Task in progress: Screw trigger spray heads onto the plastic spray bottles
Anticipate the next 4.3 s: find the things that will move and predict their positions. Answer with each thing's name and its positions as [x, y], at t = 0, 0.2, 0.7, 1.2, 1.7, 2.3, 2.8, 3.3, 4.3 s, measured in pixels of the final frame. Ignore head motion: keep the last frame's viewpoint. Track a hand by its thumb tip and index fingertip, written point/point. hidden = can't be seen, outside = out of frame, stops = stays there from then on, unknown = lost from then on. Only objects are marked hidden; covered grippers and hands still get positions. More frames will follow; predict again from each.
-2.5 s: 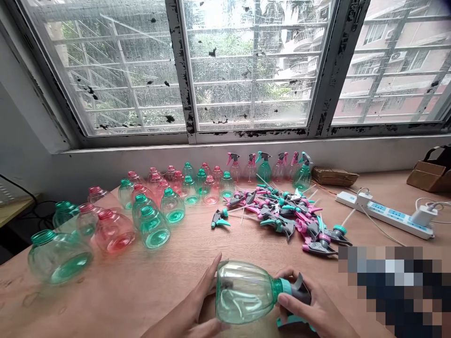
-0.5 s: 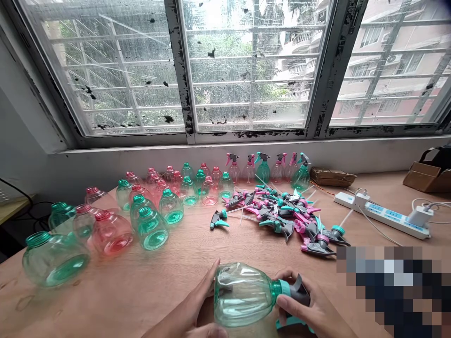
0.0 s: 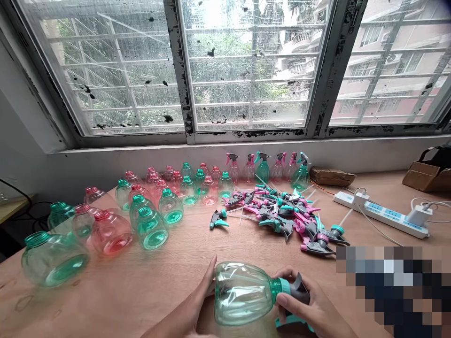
left hand: outside/[215, 258] [218, 334]/[217, 260] [220, 334]/[216, 258] outside/[217, 258] [225, 332]/[216, 255] [221, 327]/[215, 256] [224, 329]/[217, 255] [224, 329]/[218, 254] [222, 334]/[215, 255]

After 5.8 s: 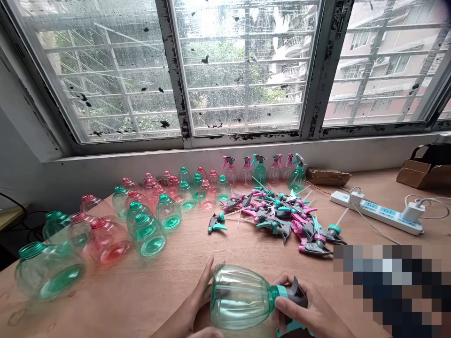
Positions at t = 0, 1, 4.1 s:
green translucent bottle: [241, 297] [241, 296] [275, 261]
grey and teal spray head: [296, 296] [295, 295] [316, 236]
left hand: [217, 336]/[213, 259] [219, 333]/[213, 259] [225, 308]/[227, 267]
right hand: [275, 298]/[275, 299] [276, 300]/[274, 297] [312, 241]/[304, 231]

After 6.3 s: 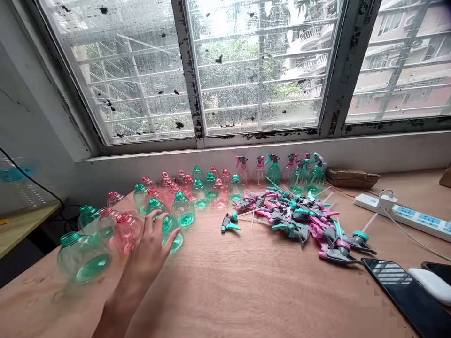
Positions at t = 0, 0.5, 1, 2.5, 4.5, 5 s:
green translucent bottle: [169, 235] [235, 273] [233, 264] [230, 263] [251, 291] [252, 292]
grey and teal spray head: [296, 231] [296, 231] [297, 230] [364, 287] [313, 301] [317, 298]
left hand: [177, 225]/[172, 215] [239, 277]/[226, 242] [238, 276]/[221, 243] [230, 276]/[225, 247] unknown

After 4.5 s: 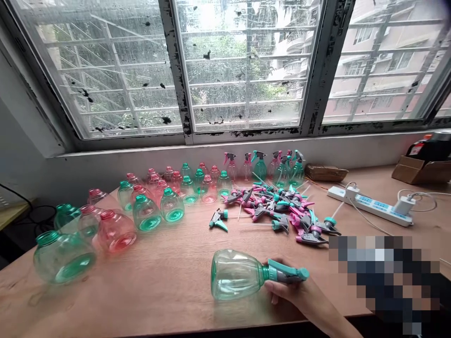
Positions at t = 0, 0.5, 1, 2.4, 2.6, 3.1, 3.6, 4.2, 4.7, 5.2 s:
green translucent bottle: [236, 274] [236, 275] [234, 285] [240, 272] [239, 276] [237, 277] [240, 276] stops
grey and teal spray head: [285, 273] [286, 271] [285, 275] [294, 269] [294, 270] [292, 274] [294, 270] stops

